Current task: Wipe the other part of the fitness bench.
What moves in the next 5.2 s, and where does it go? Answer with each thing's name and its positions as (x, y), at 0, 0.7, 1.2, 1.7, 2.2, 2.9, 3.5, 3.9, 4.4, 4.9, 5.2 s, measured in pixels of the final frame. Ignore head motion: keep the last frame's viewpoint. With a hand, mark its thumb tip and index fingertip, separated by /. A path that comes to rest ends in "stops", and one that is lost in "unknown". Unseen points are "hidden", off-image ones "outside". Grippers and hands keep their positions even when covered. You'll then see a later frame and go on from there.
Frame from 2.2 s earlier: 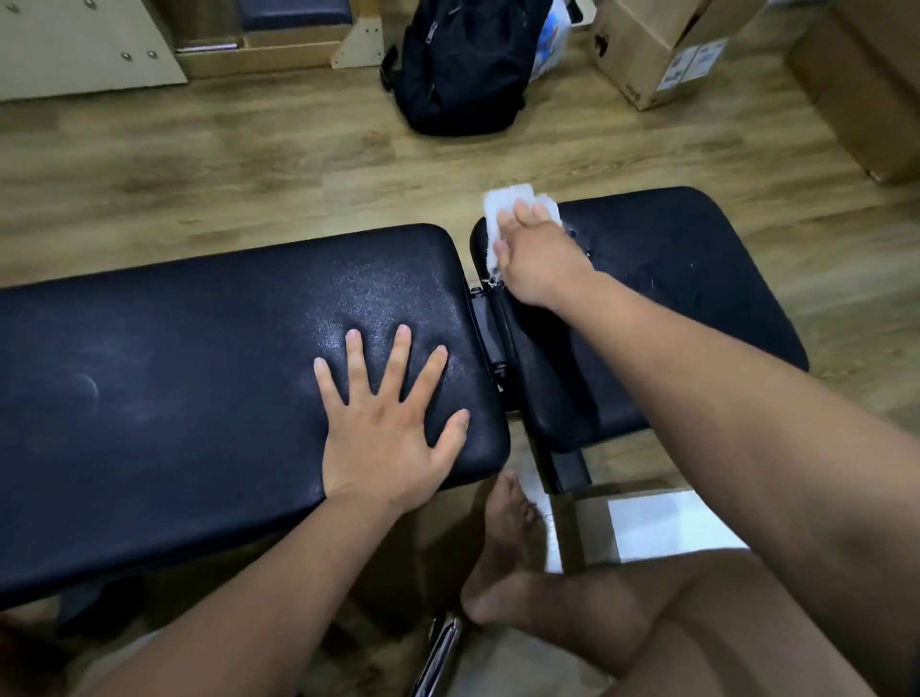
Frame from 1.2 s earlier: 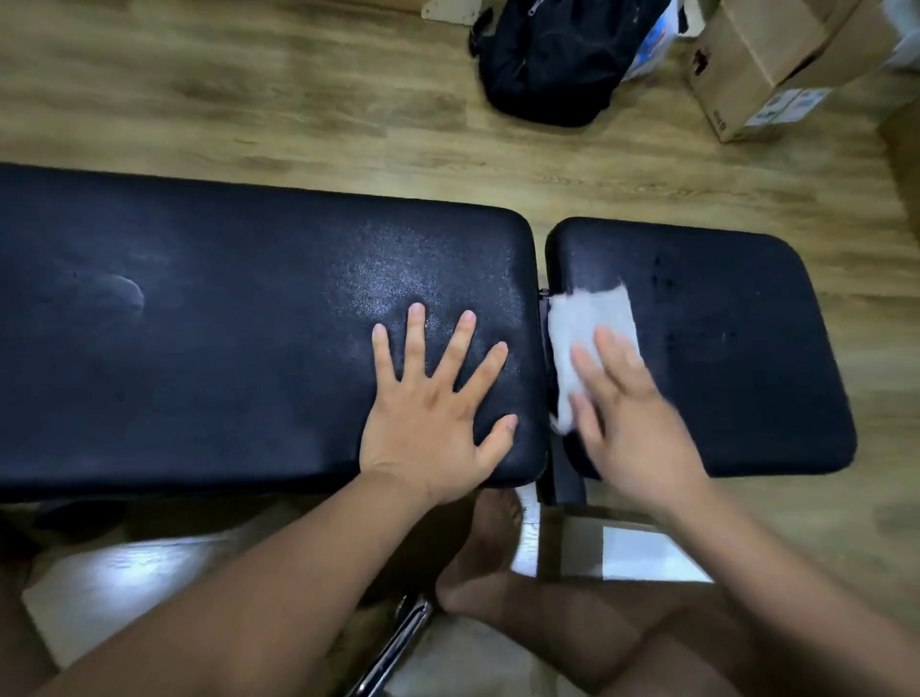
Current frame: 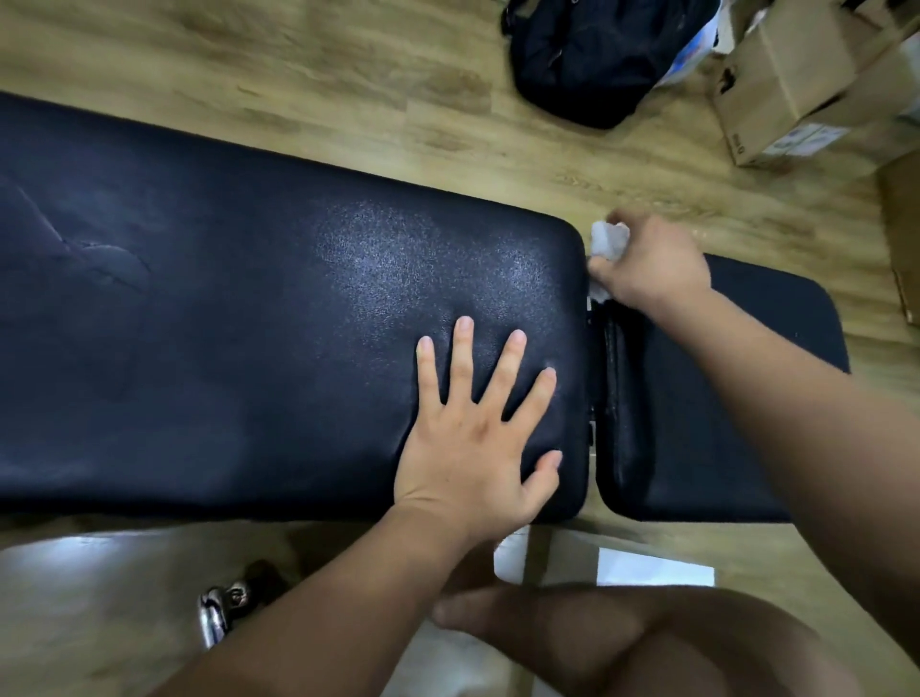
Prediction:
small white towel: (607, 247) (660, 223) (835, 288) (875, 451) (759, 504) (709, 433) (635, 372) (836, 366) (839, 354) (612, 328) (835, 332)
right hand: (593, 257)/(605, 227) (644, 227)/(659, 245) (828, 281)/(840, 296) (879, 442)/(849, 469) (786, 522)/(767, 523) (691, 465)/(693, 429) (637, 420)/(631, 382) (804, 385)/(793, 376) (835, 377)/(835, 369) (633, 383)/(624, 339) (837, 359)/(822, 343)

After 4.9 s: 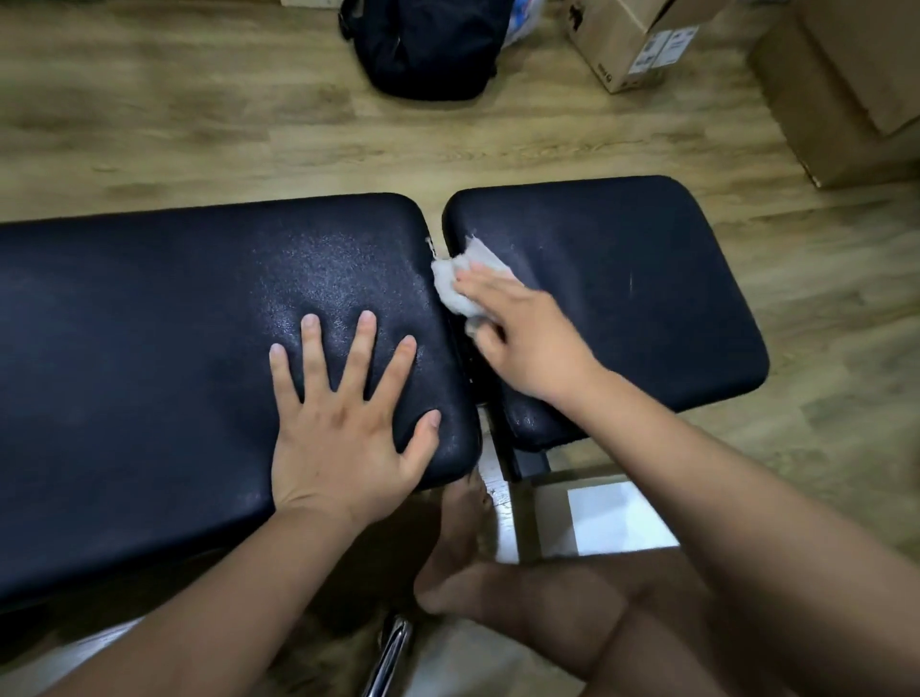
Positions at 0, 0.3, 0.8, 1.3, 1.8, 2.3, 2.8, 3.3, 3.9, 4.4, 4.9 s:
small white towel: (467, 279) (685, 216) (513, 360) (472, 206) (527, 327) (653, 252) (577, 370) (701, 312) (700, 244) (504, 224) (470, 235)
right hand: (503, 324)/(484, 286) (690, 240)/(682, 231) (533, 421)/(502, 372) (470, 246)/(454, 204) (509, 351)/(519, 299) (627, 280)/(644, 247) (549, 433)/(565, 378) (683, 337)/(691, 315) (704, 244)/(705, 255) (553, 241)/(542, 210) (484, 273)/(463, 239)

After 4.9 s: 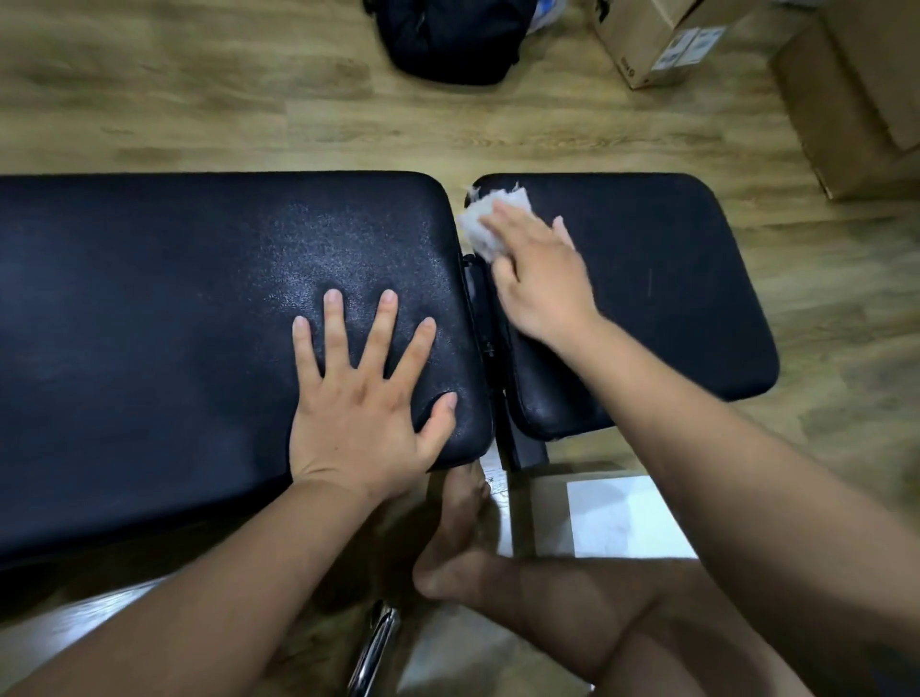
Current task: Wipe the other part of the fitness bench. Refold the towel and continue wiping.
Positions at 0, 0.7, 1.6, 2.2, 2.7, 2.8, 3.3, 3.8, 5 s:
small white towel: (493, 220) (488, 241) (494, 249) (488, 188) (465, 191) (490, 180) (719, 211) (742, 390) outside
left hand: (445, 392)/(420, 319) (445, 391)/(420, 316) (445, 392)/(417, 315) (447, 390)/(421, 315) (442, 398)/(416, 325) (439, 396)/(412, 323) (443, 391)/(417, 320) (453, 395)/(423, 312) outside
right hand: (504, 260)/(485, 224) (484, 249)/(475, 221) (493, 282)/(486, 259) (504, 203)/(492, 163) (474, 178)/(470, 184) (500, 173)/(498, 179) (724, 210)/(715, 241) (716, 376)/(723, 372) (288, 654)/(313, 552)

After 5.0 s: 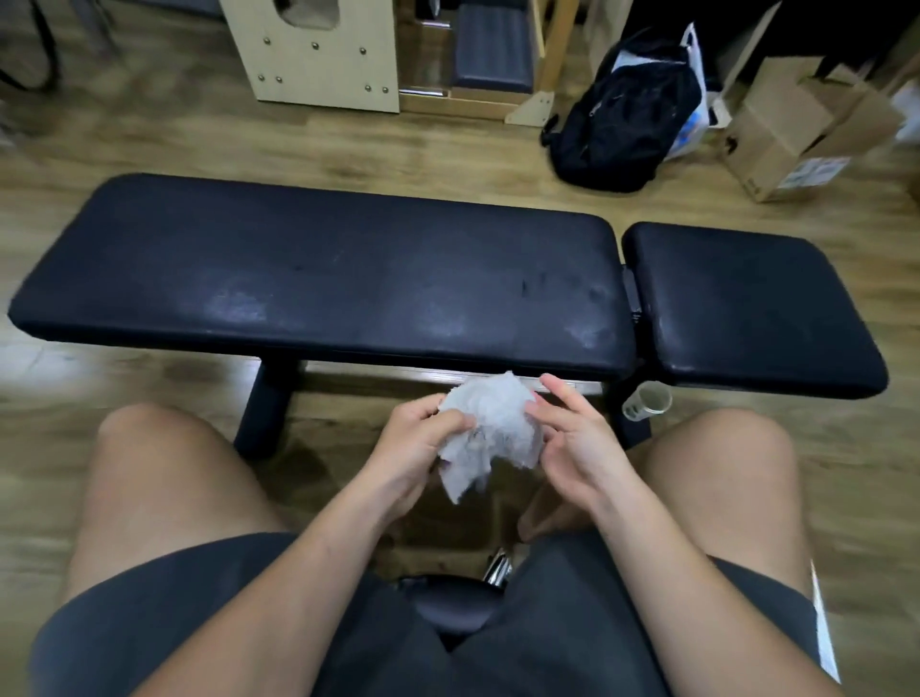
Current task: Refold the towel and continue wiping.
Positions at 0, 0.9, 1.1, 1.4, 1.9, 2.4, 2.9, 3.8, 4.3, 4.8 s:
small white towel: (490, 425) (405, 392) (397, 410) (317, 399) (448, 459) (437, 391) (456, 430) (584, 333) (636, 272) (627, 268)
left hand: (471, 425)/(478, 421) (378, 346)/(383, 346) (337, 302)/(334, 308) (243, 303)/(218, 311) (411, 416)/(422, 426) (392, 377)/(400, 364) (435, 407)/(426, 396) (571, 345)/(548, 339) (539, 351)/(539, 331) (531, 362)/(528, 330)
right hand: (521, 412)/(531, 379) (468, 436)/(486, 430) (443, 447)/(451, 441) (450, 457)/(464, 468) (458, 413)/(467, 421) (492, 374)/(458, 395) (471, 405)/(454, 380) (582, 317)/(582, 317) (616, 273)/(615, 273) (619, 260)/(619, 265)

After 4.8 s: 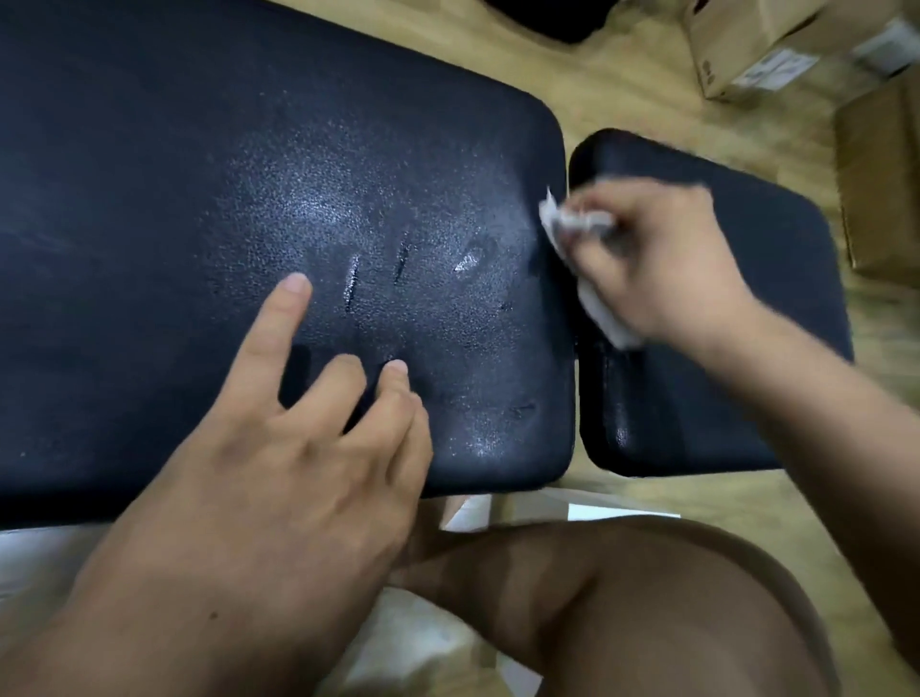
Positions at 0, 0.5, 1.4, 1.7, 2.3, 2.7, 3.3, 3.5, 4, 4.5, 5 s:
small white towel: (581, 244) (568, 153) (564, 340) (529, 123) (499, 71) (496, 330) (481, 417) (439, 107) (394, 238) (375, 460) (502, 150)
left hand: (353, 476)/(357, 381) (362, 483)/(364, 384) (360, 489)/(357, 385) (363, 478)/(365, 382) (336, 485)/(360, 387) (322, 510)/(353, 402) (329, 518)/(348, 419) (338, 535)/(375, 399) unknown
right hand: (569, 224)/(565, 231) (558, 168)/(577, 200) (538, 340)/(540, 343) (526, 135)/(555, 177) (496, 68)/(521, 110) (470, 297)/(480, 304) (453, 378)/(449, 373) (412, 75)/(446, 118) (367, 238)/(380, 241) (366, 449)/(360, 422) (491, 137)/(507, 168)

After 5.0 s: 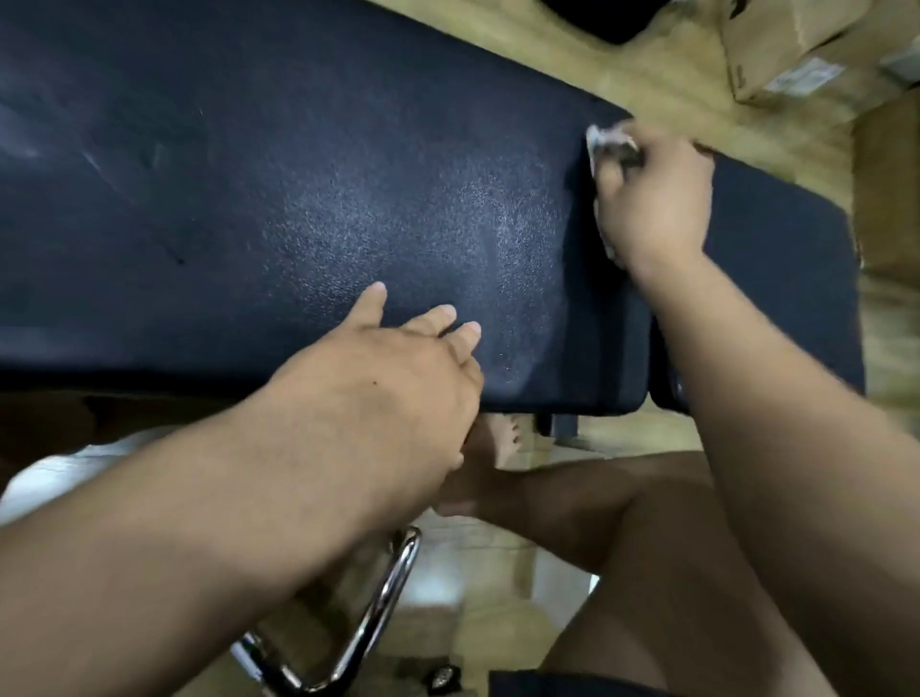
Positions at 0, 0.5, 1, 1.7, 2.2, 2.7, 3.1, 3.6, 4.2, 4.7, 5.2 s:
small white towel: (609, 155) (648, 516) (506, 468) (511, 442) (545, 449) (487, 447) (201, 480) outside (301, 473) (263, 425) (267, 418)
left hand: (463, 442)/(486, 352) (436, 451)/(486, 347) (427, 444)/(480, 347) (394, 430)/(471, 346) (157, 454)/(218, 337) (141, 464)/(203, 341) (11, 553)/(59, 405) outside (212, 515)/(187, 528) (275, 426)/(273, 419) (257, 413)/(244, 394)
right hand: (606, 145)/(609, 169) (660, 473)/(650, 482) (552, 429)/(553, 437) (563, 425)/(562, 431) (586, 436)/(602, 437) (544, 431)/(553, 436) (184, 464)/(164, 460) outside (328, 445)/(355, 438) (313, 427)/(323, 436) (282, 430)/(284, 426)

